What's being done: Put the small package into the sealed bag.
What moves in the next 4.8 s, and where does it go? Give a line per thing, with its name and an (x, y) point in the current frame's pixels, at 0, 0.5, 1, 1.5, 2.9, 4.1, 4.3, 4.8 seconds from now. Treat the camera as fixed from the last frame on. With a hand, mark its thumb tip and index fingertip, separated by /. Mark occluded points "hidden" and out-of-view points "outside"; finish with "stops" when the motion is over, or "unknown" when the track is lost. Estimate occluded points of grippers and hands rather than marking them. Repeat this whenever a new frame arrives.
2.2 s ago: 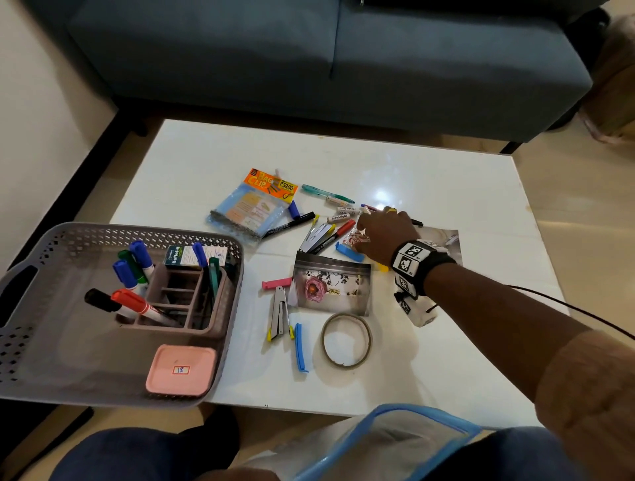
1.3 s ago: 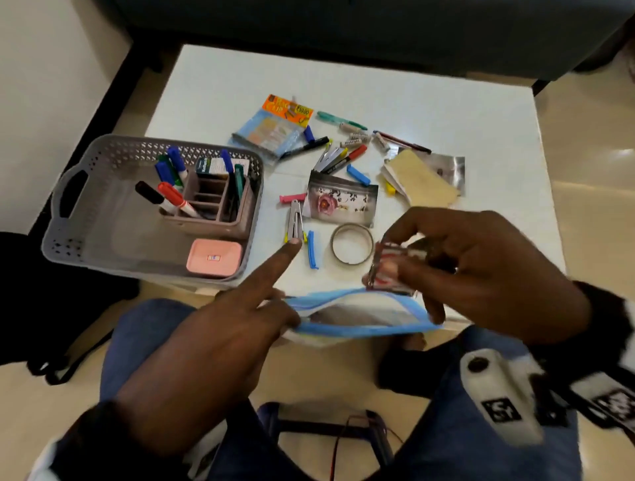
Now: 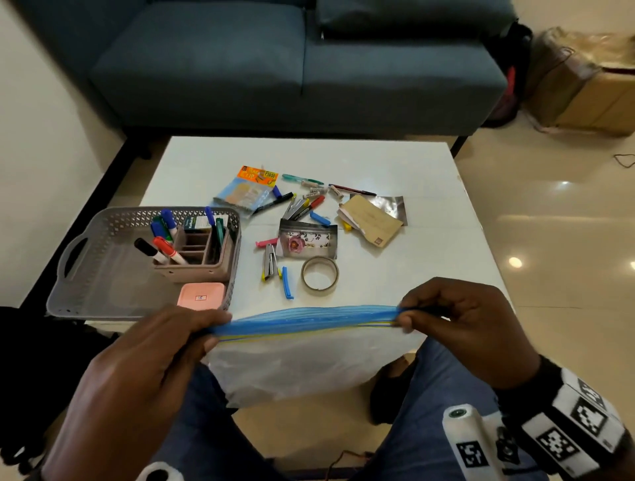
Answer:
clear zip bag with blue seal: (313, 352) (342, 353) (350, 374) (319, 367) (286, 336) (315, 314) (287, 316) (301, 315)
left hand: (216, 341)/(232, 316) (354, 325)/(355, 309) (353, 347)/(348, 345) (308, 357)/(307, 349) (182, 323)/(174, 310) (194, 286)/(207, 275) (180, 274)/(193, 264) (196, 295)/(184, 277)
right hand: (402, 322)/(403, 315) (362, 321)/(359, 308) (358, 346)/(353, 335) (360, 341)/(358, 336) (382, 308)/(399, 304) (406, 258)/(396, 254) (381, 289)/(370, 270) (390, 262)/(396, 242)

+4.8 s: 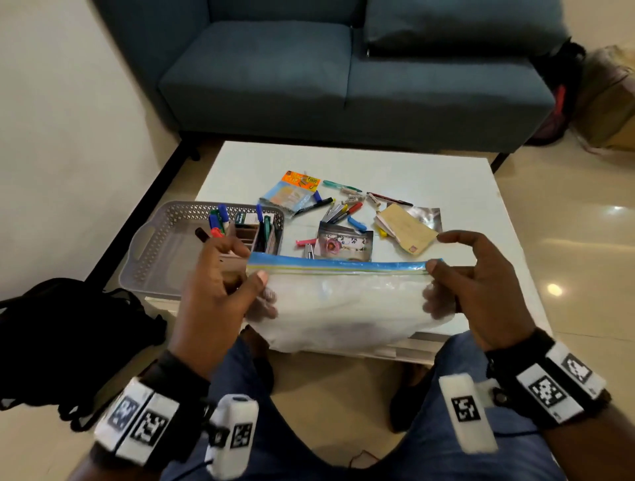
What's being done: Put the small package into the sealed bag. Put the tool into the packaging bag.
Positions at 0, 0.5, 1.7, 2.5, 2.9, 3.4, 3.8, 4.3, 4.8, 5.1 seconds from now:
clear zip bag with blue seal: (347, 303) (333, 329) (272, 320) (301, 353) (319, 339) (302, 362) (219, 327) (153, 289) (177, 245) (196, 235)
left hand: (259, 276)/(252, 259) (268, 330)/(270, 291) (200, 260)/(188, 238) (299, 378)/(301, 323) (293, 334)/(295, 310) (273, 386)/(275, 301) (167, 340)/(179, 317) (139, 302)/(141, 296) (164, 271)/(172, 246) (188, 273)/(201, 243)
right hand: (431, 263)/(438, 245) (412, 323)/(404, 287) (310, 305)/(300, 305) (309, 369)/(295, 320) (323, 320)/(324, 320) (294, 339)/(282, 321) (247, 339)/(233, 296) (172, 266)/(152, 242) (166, 202)/(159, 194) (206, 199)/(204, 191)

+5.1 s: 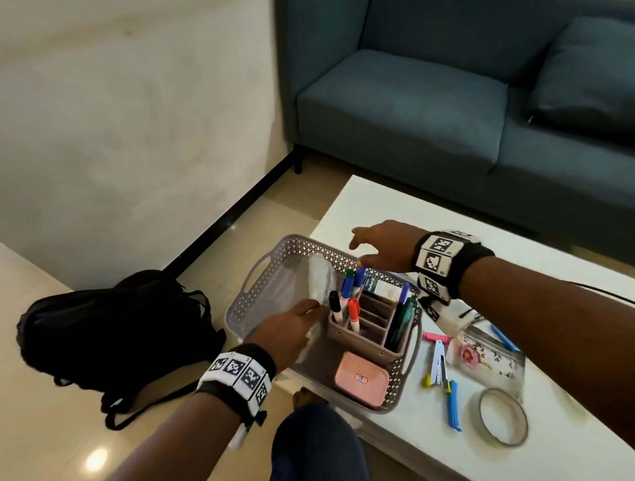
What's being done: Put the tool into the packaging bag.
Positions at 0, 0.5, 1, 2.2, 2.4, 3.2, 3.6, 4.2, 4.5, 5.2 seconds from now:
clear zip bag with blue seal: (317, 288) (317, 306) (308, 333) stops
blue and orange clip packaging bag: (425, 261) (425, 261) (425, 261) (514, 391) (514, 389) (513, 406) outside outside (482, 478) (468, 478)
left hand: (300, 336)/(325, 304) (318, 332)/(313, 283) (370, 297)/(381, 272) (555, 432)/(577, 414) (551, 434)/(572, 418) (519, 423)/(526, 422) outside outside/(583, 474) outside/(565, 448) outside
right hand: (355, 260)/(350, 245) (489, 268)/(484, 271) (458, 258)/(469, 257) outside outside outside outside outside outside/(566, 469) outside

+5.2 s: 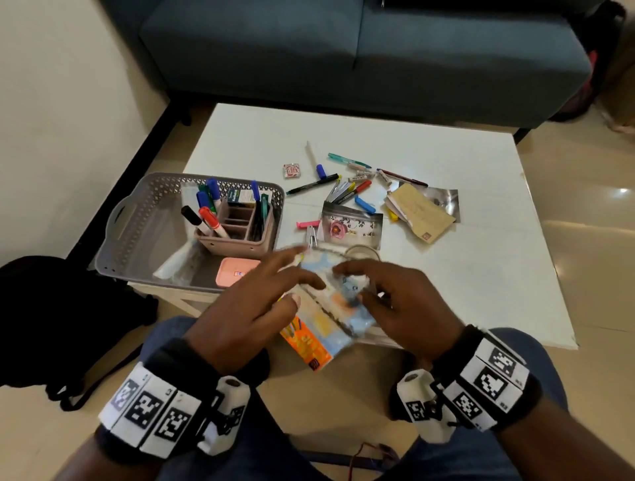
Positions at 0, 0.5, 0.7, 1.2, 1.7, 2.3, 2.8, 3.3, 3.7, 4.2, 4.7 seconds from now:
blue and orange clip packaging bag: (325, 309) (292, 335) (264, 330) (275, 298) (288, 313) (299, 292) (291, 284) (282, 275) (296, 293) (307, 260) (317, 259)
long blue bag clip: (326, 261) (326, 261) (322, 261) (333, 205) (294, 292) hidden hidden hidden hidden hidden hidden
pink bag clip: (308, 224) (308, 224) (308, 224) (308, 224) (308, 224) (308, 224) (304, 205) (299, 180) (288, 268) hidden hidden
short blue bag clip: (364, 204) (364, 204) (364, 204) (364, 204) (364, 204) (364, 204) (364, 204) (364, 204) (364, 204) (364, 204) (359, 170)
left hand: (294, 302)/(323, 285) (259, 319)/(258, 312) (239, 297)/(232, 314) (251, 298)/(259, 272) (281, 306)/(282, 274) (277, 312)/(279, 305) unknown
right hand: (367, 296)/(336, 272) (329, 251)/(328, 253) (319, 276)/(334, 265) (344, 224)/(348, 227) (311, 288)/(304, 282) (305, 197)/(302, 207) unknown

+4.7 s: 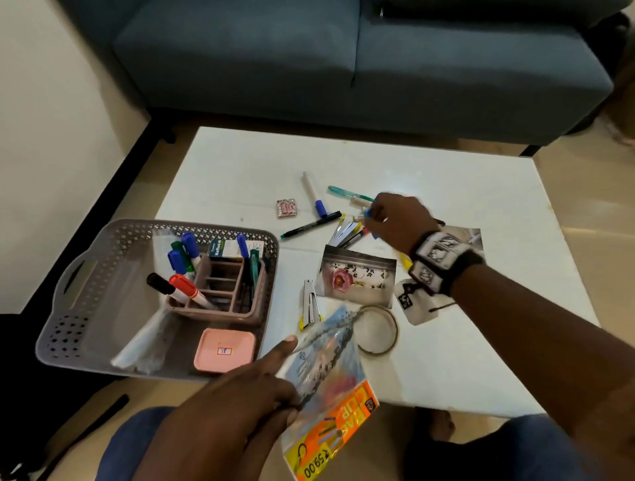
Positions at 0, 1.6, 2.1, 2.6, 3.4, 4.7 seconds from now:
blue and orange clip packaging bag: (327, 392) hidden hidden (349, 415) outside outside
short blue bag clip: (369, 216) hidden hidden hidden hidden outside
yellow bag clip: (406, 262) (406, 262) (406, 262) (424, 256) outside outside
tan paper envelopes: hidden (442, 241) (470, 261) stops
silver foil pouch: (466, 240) (429, 255) (495, 258) stops
right hand: (367, 220)/(371, 220) (445, 256)/(449, 251) (426, 245)/(420, 233) (422, 246)/(423, 242) (356, 480)/outside outside

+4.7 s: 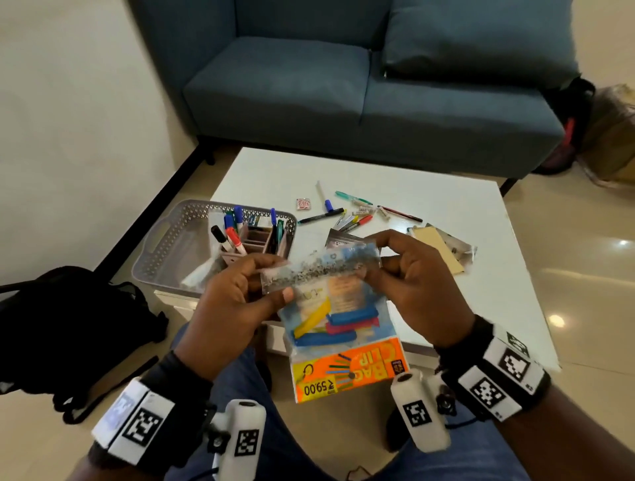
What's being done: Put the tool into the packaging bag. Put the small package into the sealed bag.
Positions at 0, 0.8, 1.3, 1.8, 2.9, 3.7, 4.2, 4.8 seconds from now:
clear zip bag with blue seal: (206, 266) (206, 266) (206, 266) (206, 266) (206, 266) (206, 266) (214, 257) (193, 240)
blue and orange clip packaging bag: (337, 322) (333, 348) (299, 344) (263, 332) hidden (198, 239) (188, 236) (188, 236)
long blue bag clip: (325, 338) (320, 360) (287, 357) (256, 341) hidden hidden hidden hidden
pink bag clip: (352, 326) hidden hidden (273, 329) hidden hidden hidden hidden
short blue bag clip: (352, 315) (349, 343) (320, 338) (285, 318) hidden hidden hidden hidden
yellow bag clip: (313, 318) (310, 348) (281, 344) (248, 326) hidden hidden hidden hidden
small red and white packet: (303, 204) (303, 204) (303, 204) (303, 204) (303, 204) (303, 204) (302, 205) (302, 181)
left hand: (290, 296)/(286, 263) (317, 318)/(313, 296) (285, 303)/(290, 301) (245, 298)/(247, 290) (203, 223)/(204, 223) (205, 252)/(199, 233) (211, 287)/(202, 272) (156, 246)/(164, 246)
right hand: (361, 268)/(359, 251) (339, 305)/(338, 296) (332, 300)/(322, 300) (292, 292)/(282, 292) (290, 265)/(284, 258) (311, 194)/(311, 197) (302, 208)/(300, 198) (301, 179)/(303, 177)

